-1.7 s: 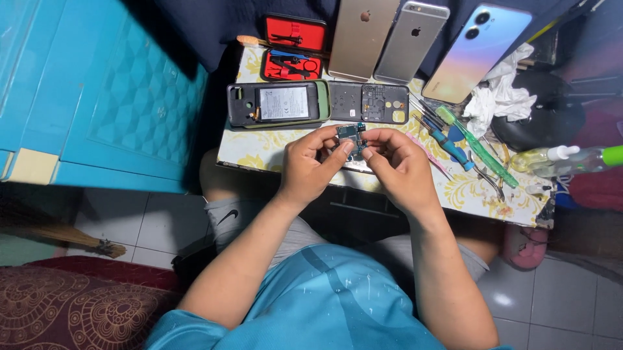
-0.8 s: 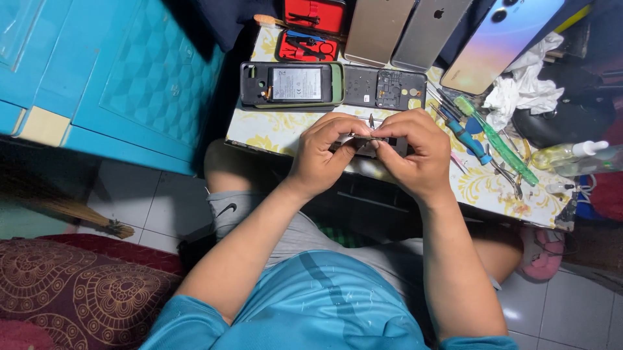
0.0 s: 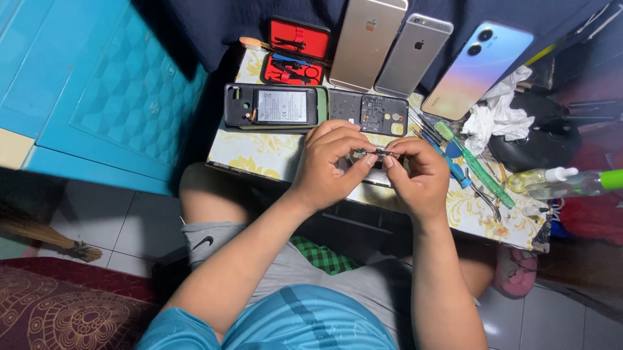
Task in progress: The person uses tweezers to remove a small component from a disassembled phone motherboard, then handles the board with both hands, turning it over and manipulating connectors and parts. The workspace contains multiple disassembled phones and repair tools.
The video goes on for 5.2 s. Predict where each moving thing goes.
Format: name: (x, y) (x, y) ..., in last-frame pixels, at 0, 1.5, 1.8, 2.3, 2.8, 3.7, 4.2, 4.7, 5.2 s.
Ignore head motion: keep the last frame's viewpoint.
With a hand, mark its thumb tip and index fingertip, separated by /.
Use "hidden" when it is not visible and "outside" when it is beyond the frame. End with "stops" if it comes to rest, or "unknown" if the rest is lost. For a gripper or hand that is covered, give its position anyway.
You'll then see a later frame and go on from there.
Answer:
left hand: (375, 156)/(374, 151) (374, 159)/(374, 159) (376, 160)/(376, 160) (377, 158)/(376, 156) (380, 155)/(371, 152) (383, 160)/(381, 154) (374, 151)/(378, 132) (373, 151)/(377, 129) (362, 151)/(372, 130)
right hand: (385, 156)/(391, 154) (380, 156)/(385, 156) (380, 156)/(386, 158) (385, 157)/(389, 153) (385, 159)/(391, 139) (388, 159)/(392, 156) (390, 160)/(392, 132) (386, 157)/(398, 122) (378, 173)/(405, 140)

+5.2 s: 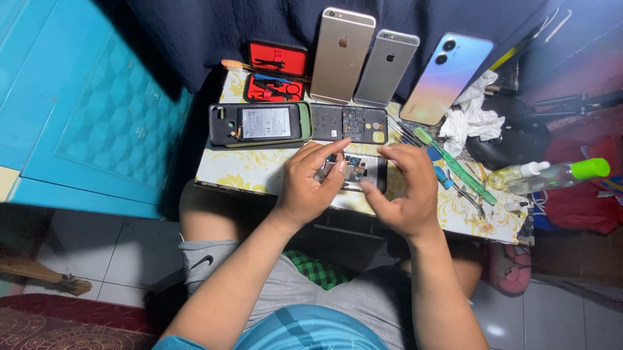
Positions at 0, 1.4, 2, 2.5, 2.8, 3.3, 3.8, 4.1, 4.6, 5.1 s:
blue phone motherboard: (349, 166) (360, 162) (359, 155) (360, 161) (360, 158) (338, 153) (333, 142) (326, 138) (327, 138) (338, 145)
left hand: (342, 161)/(350, 141) (354, 175)/(349, 133) (349, 163)/(349, 157) (350, 167)/(351, 167) (352, 170)/(353, 171) (340, 162)/(322, 120) (330, 156)/(313, 120) (316, 149)/(302, 115) (317, 149)/(301, 113) (327, 155)/(313, 118)
right hand: (359, 181)/(382, 148) (363, 177)/(384, 158) (396, 161)/(401, 156) (393, 166)/(371, 184) (376, 168)/(371, 186) (357, 162)/(354, 174) (384, 131)/(381, 126) (381, 130)/(381, 123) (371, 128)/(376, 114) (361, 152)/(362, 154)

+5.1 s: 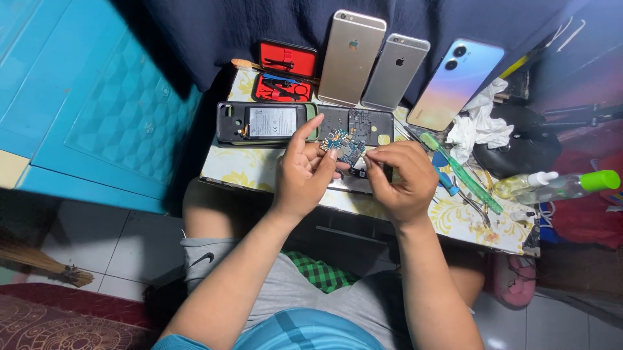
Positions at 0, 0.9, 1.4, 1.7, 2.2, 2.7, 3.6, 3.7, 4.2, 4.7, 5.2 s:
tiny dark phone component: (366, 154) (359, 159) (380, 150) (374, 151) hidden hidden hidden hidden hidden hidden hidden
left hand: (333, 156)/(320, 119) (339, 155)/(323, 117) (352, 151)/(340, 145) (360, 151)/(340, 134) (355, 155)/(347, 128) (356, 157)/(348, 129) (355, 157)/(347, 129) (356, 157)/(347, 128) (355, 158)/(350, 133) (361, 156)/(357, 142) (357, 156)/(354, 145)
right hand: (367, 154)/(368, 156) (360, 157)/(361, 158) (380, 153)/(378, 157) (376, 154)/(387, 145) (367, 155)/(372, 150) (368, 154)/(371, 146) (365, 157)/(367, 145) (365, 157)/(366, 145) (366, 157)/(369, 146) stops

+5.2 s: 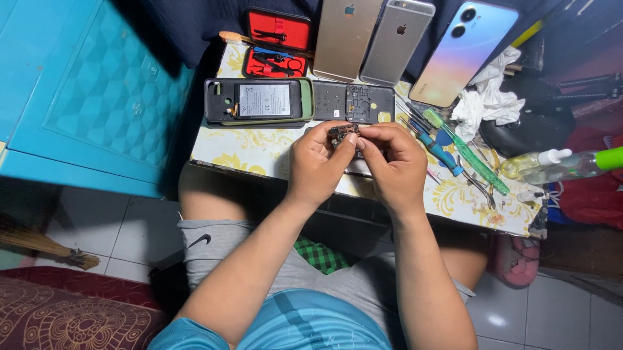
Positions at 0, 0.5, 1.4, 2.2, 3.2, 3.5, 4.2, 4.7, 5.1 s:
blue phone motherboard: (344, 133) (340, 133) (351, 136) (350, 145) (341, 135) (343, 141) (344, 139) (356, 131) (358, 133)
left hand: (353, 135)/(350, 123) (347, 133)/(350, 126) (351, 137)/(347, 119) (341, 149)/(340, 107) (338, 136)/(323, 97) (346, 146)/(331, 96) (348, 141)/(322, 88) (349, 143)/(340, 108) (348, 145)/(336, 104)
right hand: (360, 139)/(364, 129) (356, 142)/(361, 130) (361, 143)/(366, 131) (354, 149)/(361, 130) (348, 152)/(359, 125) (359, 144)/(361, 123) (358, 149)/(360, 128) (366, 145)/(374, 116) (365, 148)/(370, 119)

